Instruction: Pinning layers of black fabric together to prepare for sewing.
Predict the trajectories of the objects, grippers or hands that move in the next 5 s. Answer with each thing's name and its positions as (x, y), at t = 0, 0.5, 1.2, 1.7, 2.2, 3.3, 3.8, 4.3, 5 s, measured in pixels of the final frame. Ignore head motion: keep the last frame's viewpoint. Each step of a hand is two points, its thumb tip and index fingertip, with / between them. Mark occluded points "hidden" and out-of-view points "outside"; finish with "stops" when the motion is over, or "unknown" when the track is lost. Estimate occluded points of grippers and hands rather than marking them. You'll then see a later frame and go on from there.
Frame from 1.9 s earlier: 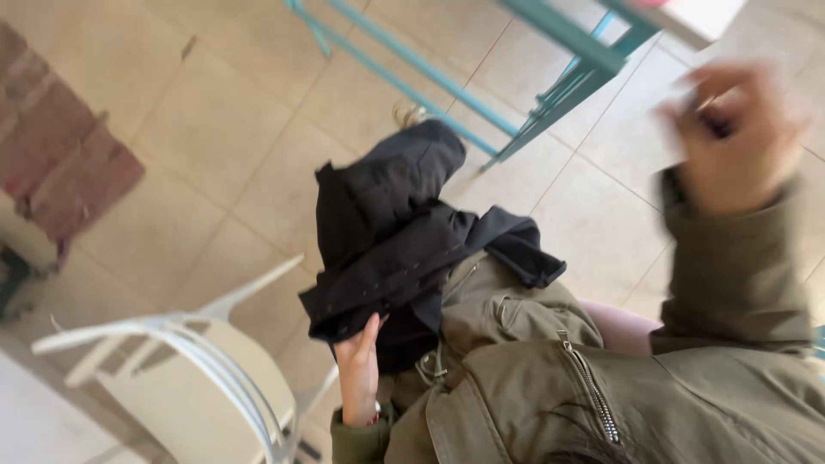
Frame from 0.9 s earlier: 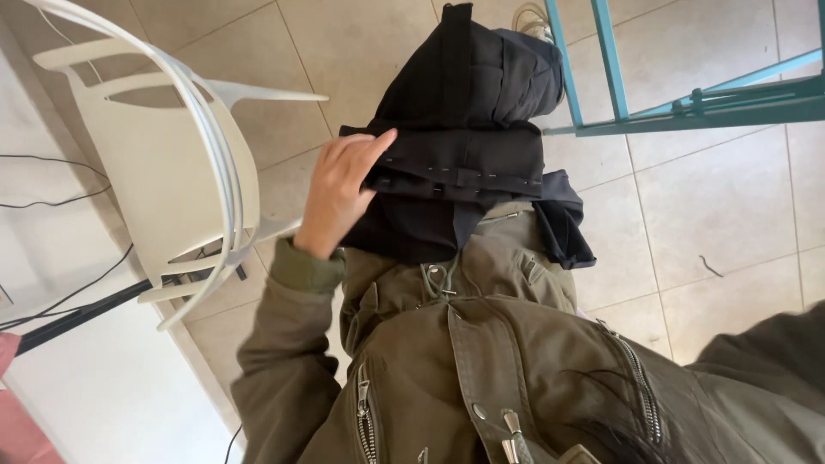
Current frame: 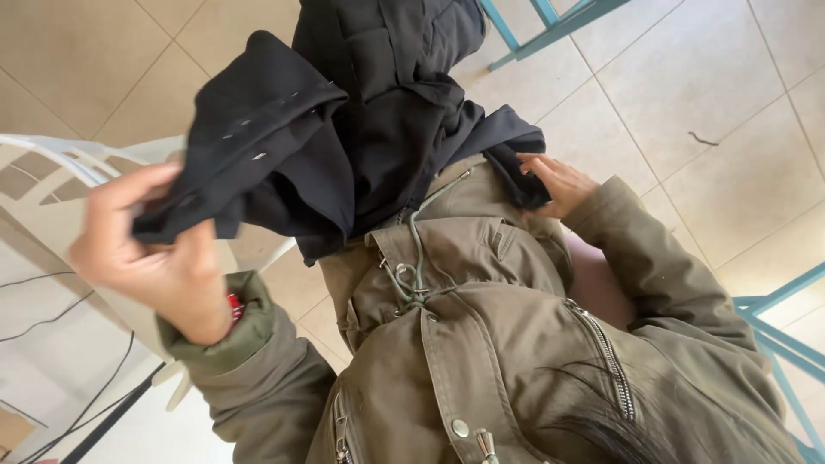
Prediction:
black fabric garment: (348, 142) (449, 141) (380, 126) (391, 143) (437, 178) (393, 142) (403, 155) (395, 172) (394, 168)
left hand: (195, 179)/(176, 171) (439, 220)/(452, 152) (387, 154)/(383, 135) (412, 213)/(363, 162) (399, 174)/(389, 150) (339, 163)/(325, 164) (353, 150)/(352, 146) (364, 156)/(365, 153) (359, 153)/(364, 138)
right hand: (529, 212)/(526, 168) (716, 130)/(674, 104) (471, 150)/(454, 85) (398, 108)/(367, 102) (603, 116)/(573, 127) (449, 87)/(435, 68) (446, 252)/(416, 217) (386, 162)/(399, 152) (368, 108)/(373, 130)

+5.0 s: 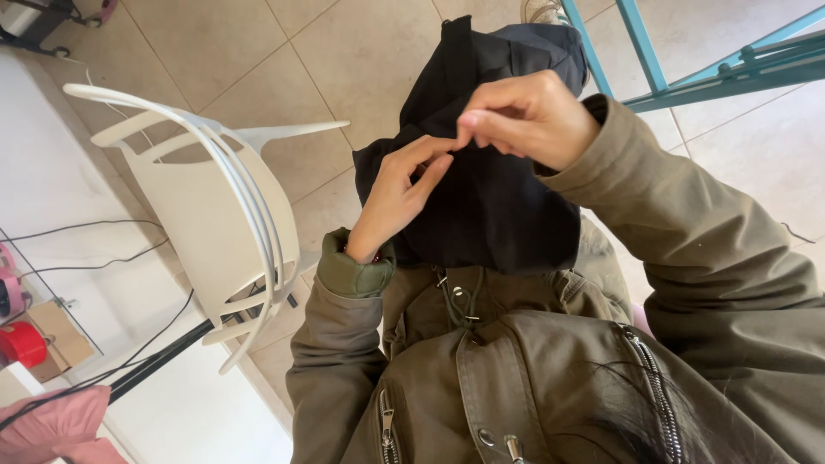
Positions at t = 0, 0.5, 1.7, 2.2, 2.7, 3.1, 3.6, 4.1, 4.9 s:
black fabric garment: (477, 178) (476, 182) (478, 185) (454, 209) (462, 180) (464, 166) (474, 158) (469, 167) (460, 172)
left hand: (447, 157)/(455, 145) (462, 171)/(459, 161) (425, 225)/(422, 203) (315, 381)/(324, 327) (365, 181)/(365, 175) (366, 143)/(379, 147) (408, 165)/(409, 152) (406, 172)/(402, 157) (449, 143)/(445, 134)
right hand: (470, 118)/(467, 139) (466, 149)/(458, 105) (591, 158)/(586, 146) (573, 195)/(578, 133) (596, 164)/(622, 150) (549, 103)/(562, 82) (508, 299)/(463, 239) (490, 144)/(478, 123) (464, 144)/(464, 127)

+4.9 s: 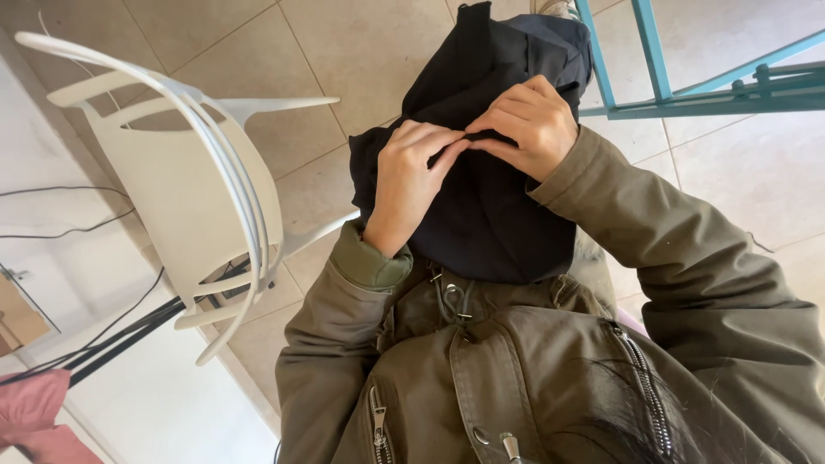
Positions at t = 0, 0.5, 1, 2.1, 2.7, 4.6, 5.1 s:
black fabric garment: (470, 174) (479, 173) (472, 174) (491, 164) (493, 165) hidden hidden
left hand: (463, 143)/(460, 134) (466, 142)/(463, 132) (457, 151)/(458, 136) (456, 157)/(424, 181) (439, 185)/(441, 171) (180, 428)/(187, 400) outside
right hand: (476, 144)/(478, 127) (480, 135)/(482, 124) (483, 141)/(477, 138) (481, 246)/(509, 234) (509, 253)/(522, 249) unknown

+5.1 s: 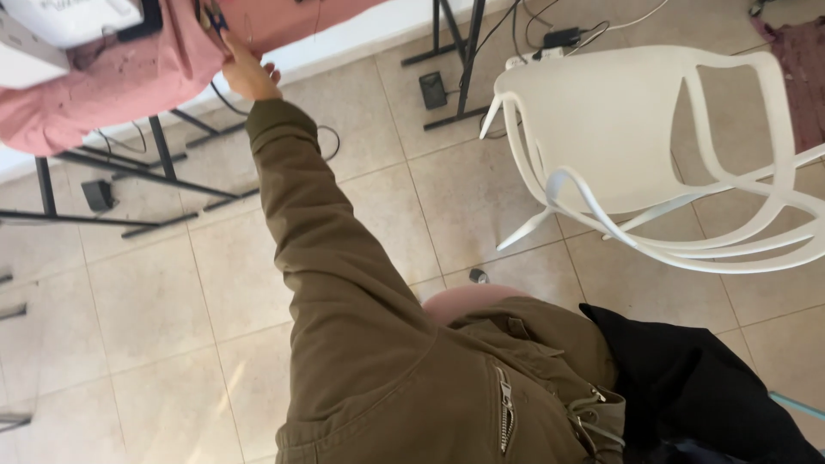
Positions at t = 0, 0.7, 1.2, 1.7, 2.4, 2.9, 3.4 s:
black fabric garment: hidden (816, 463) outside outside outside outside outside
small dark blue thread snips: (214, 21) (629, 293) outside outside outside outside outside
left hand: (221, 33)/(244, 52) (580, 285)/(578, 288) outside outside outside outside outside

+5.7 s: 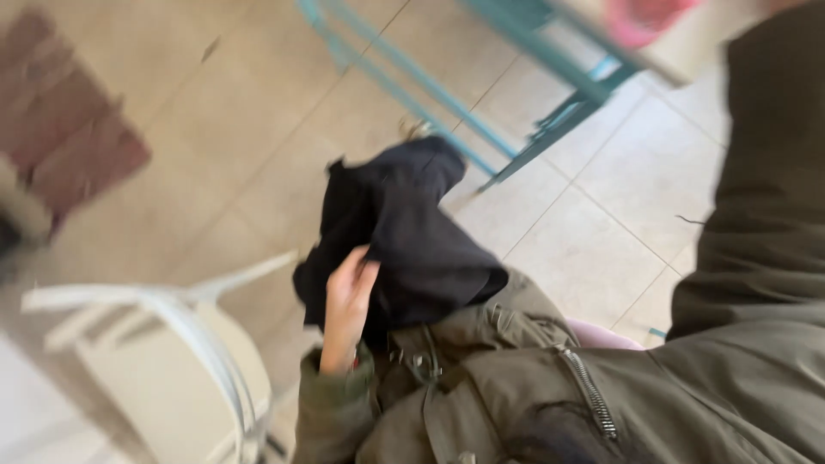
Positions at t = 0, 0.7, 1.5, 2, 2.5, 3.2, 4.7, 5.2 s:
black fabric garment: (393, 251) (355, 264) (300, 381) outside (425, 258) (378, 256) (372, 274) (388, 258)
left hand: (375, 264)/(380, 250) (371, 265)/(372, 249) outside/(120, 462) outside (292, 357)/(269, 334) (447, 349)/(434, 327) (341, 301)/(330, 294) (312, 256)/(324, 263)
right hand: (551, 38)/(560, 7) (404, 240)/(380, 220) (404, 268)/(397, 242) unknown

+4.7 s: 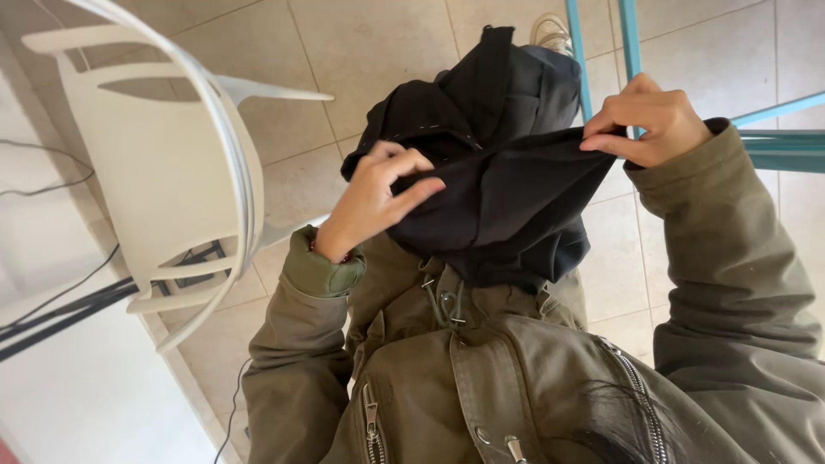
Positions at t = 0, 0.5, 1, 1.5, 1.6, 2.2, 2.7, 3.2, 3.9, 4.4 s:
black fabric garment: (477, 180) (498, 174) (490, 177) stops
left hand: (438, 187)/(427, 172) (436, 116)/(434, 132) (486, 135)/(485, 121) (493, 129)/(491, 118) (492, 130)/(489, 120) (496, 130)/(491, 122) (493, 131)/(495, 118) (487, 152)/(489, 137) (487, 166)/(492, 161) (486, 179)/(494, 156)
right hand: (587, 150)/(590, 140) (579, 133)/(581, 121) (506, 135)/(503, 112) (509, 123)/(512, 116) (510, 123)/(515, 118) (526, 122)/(523, 103) (507, 129)/(513, 116) (513, 145)/(511, 133) (516, 169)/(503, 176) (520, 170)/(502, 168)

